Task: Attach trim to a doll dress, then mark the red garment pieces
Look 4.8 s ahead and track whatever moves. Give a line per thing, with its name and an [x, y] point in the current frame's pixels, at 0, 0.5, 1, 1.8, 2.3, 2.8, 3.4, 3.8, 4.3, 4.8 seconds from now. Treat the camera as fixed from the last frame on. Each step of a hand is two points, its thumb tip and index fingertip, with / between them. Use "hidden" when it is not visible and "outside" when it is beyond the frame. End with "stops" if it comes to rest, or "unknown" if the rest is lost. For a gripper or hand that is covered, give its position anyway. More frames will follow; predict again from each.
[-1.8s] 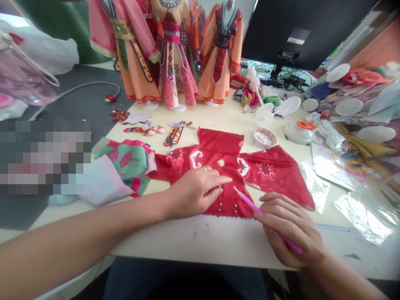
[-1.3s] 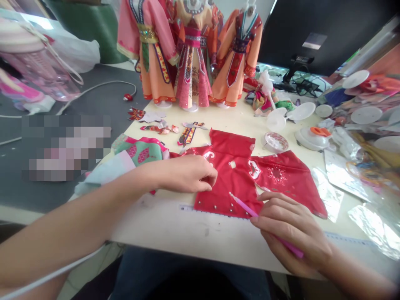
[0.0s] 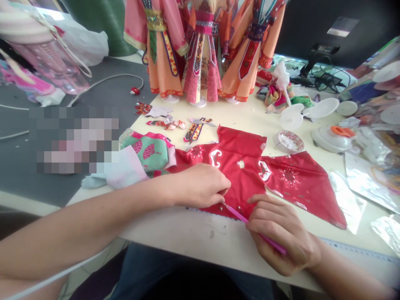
pink rhinestone picker pen: [254, 228] [255, 228] [257, 230] [318, 200] [320, 195] [322, 190] [317, 187] [318, 186] [320, 180] [276, 172]
left hand: [223, 200]/[215, 198] [224, 200]/[217, 198] [224, 201]/[217, 198] [227, 201]/[216, 196] [230, 193]/[220, 195] [228, 203]/[213, 196] [226, 217]/[213, 201] [229, 214]/[211, 198] [227, 194]/[216, 190] [228, 187]/[234, 157]
right hand: [258, 230]/[248, 235] [258, 232]/[250, 237] [264, 234]/[252, 238] [309, 199]/[310, 199] unknown

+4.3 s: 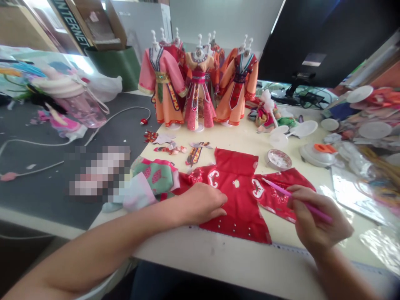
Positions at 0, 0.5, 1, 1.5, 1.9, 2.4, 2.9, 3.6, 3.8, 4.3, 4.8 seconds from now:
pink rhinestone picker pen: [296, 199] [263, 192] [254, 194] [255, 198] [269, 192] [291, 210] [297, 170] [290, 177] [290, 176] [294, 174] [330, 173]
red satin doll garment piece: [236, 192] [236, 191] [234, 193] [234, 198] [234, 199] [233, 202] stops
left hand: [224, 212]/[215, 209] [225, 205]/[229, 178] [224, 205]/[227, 178] [223, 201]/[227, 181] [222, 198]/[227, 181] [222, 198]/[228, 182] [236, 198]/[235, 179] [232, 198]/[231, 179] [232, 198]/[231, 179] [232, 196]/[231, 178] [232, 194]/[229, 176]
right hand: [292, 200]/[294, 196] [262, 202]/[253, 186] [251, 205]/[246, 190] [254, 207]/[244, 194] [266, 199]/[259, 187] [291, 216]/[280, 202] [289, 168]/[285, 167] [282, 173]/[280, 174] [281, 174]/[279, 174] [289, 173]/[287, 173] [324, 173]/[323, 170]

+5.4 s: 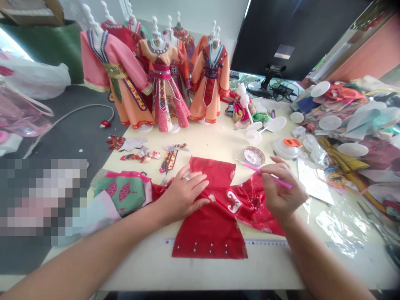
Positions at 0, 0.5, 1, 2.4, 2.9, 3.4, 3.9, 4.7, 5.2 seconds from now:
pink rhinestone picker pen: [267, 175] [246, 173] [243, 173] [248, 181] [244, 191] [241, 192] [232, 184] [229, 185] [236, 181]
left hand: [209, 200]/[209, 183] [210, 204]/[210, 185] [210, 204]/[210, 186] [205, 180]/[208, 176] [219, 172]/[219, 173] [214, 173]/[216, 176] [222, 183]/[221, 187] [225, 189]/[224, 194] [217, 176]/[215, 182]
right hand: [263, 174]/[262, 173] [244, 174]/[242, 172] [241, 174]/[238, 172] [246, 184]/[244, 181] [244, 192]/[241, 192] [240, 193]/[237, 192] [232, 188]/[226, 186] [231, 190]/[227, 192] [236, 187]/[233, 189]

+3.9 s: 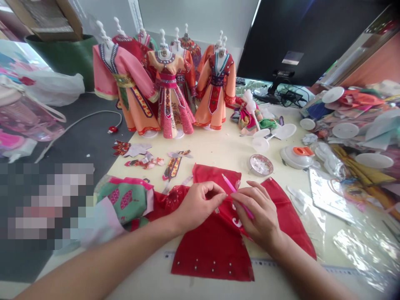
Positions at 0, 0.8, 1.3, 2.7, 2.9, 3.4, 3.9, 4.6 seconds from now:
pink rhinestone picker pen: [238, 197] [235, 198] [242, 194] [244, 199] [247, 208] [246, 211] stops
left hand: [227, 195]/[226, 199] [230, 202]/[229, 208] [222, 187]/[219, 194] [222, 188]/[219, 193] [219, 185]/[217, 191] [220, 186]/[219, 191] stops
right hand: [238, 201]/[231, 199] [237, 203]/[232, 206] [242, 201]/[239, 203] [242, 206]/[239, 203] [246, 209]/[241, 206] [245, 211]/[240, 210] [245, 210]/[241, 209] [246, 212]/[240, 213]

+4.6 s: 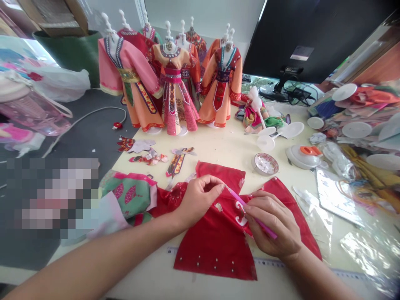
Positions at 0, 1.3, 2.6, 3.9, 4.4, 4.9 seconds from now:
pink rhinestone picker pen: [251, 212] [252, 209] [250, 208] [247, 189] [245, 186] [245, 186]
left hand: [225, 185]/[224, 187] [223, 186]/[227, 186] [224, 188]/[227, 187] [233, 186]/[228, 187] [233, 185]/[228, 187] [236, 191]/[230, 183]
right hand: [250, 211]/[245, 211] [250, 208]/[244, 208] [249, 208]/[245, 209] [248, 190]/[240, 183] stops

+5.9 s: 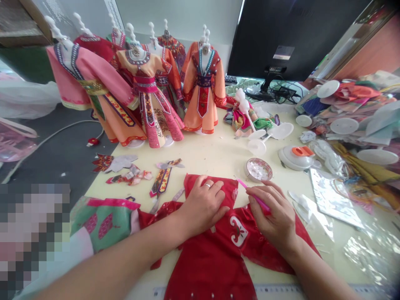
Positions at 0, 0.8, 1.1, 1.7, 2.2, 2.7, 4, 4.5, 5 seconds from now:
pink rhinestone picker pen: [256, 197] [287, 186] [287, 186] [283, 188] [283, 188] [283, 187] [262, 221] [258, 203] [253, 188]
left hand: [228, 207]/[222, 197] [227, 200]/[222, 198] [225, 198]/[219, 199] [225, 198]/[219, 199] [225, 198]/[218, 200] [225, 197]/[218, 200] [230, 199]/[234, 203] [216, 179]/[218, 181] [206, 202]/[204, 206]
right hand: [253, 198]/[246, 192] [282, 184]/[284, 185] [279, 185]/[279, 188] [275, 186]/[275, 189] [274, 186]/[274, 188] [276, 186]/[276, 188] [261, 220]/[261, 225] [255, 204]/[256, 206] [246, 189]/[246, 189]

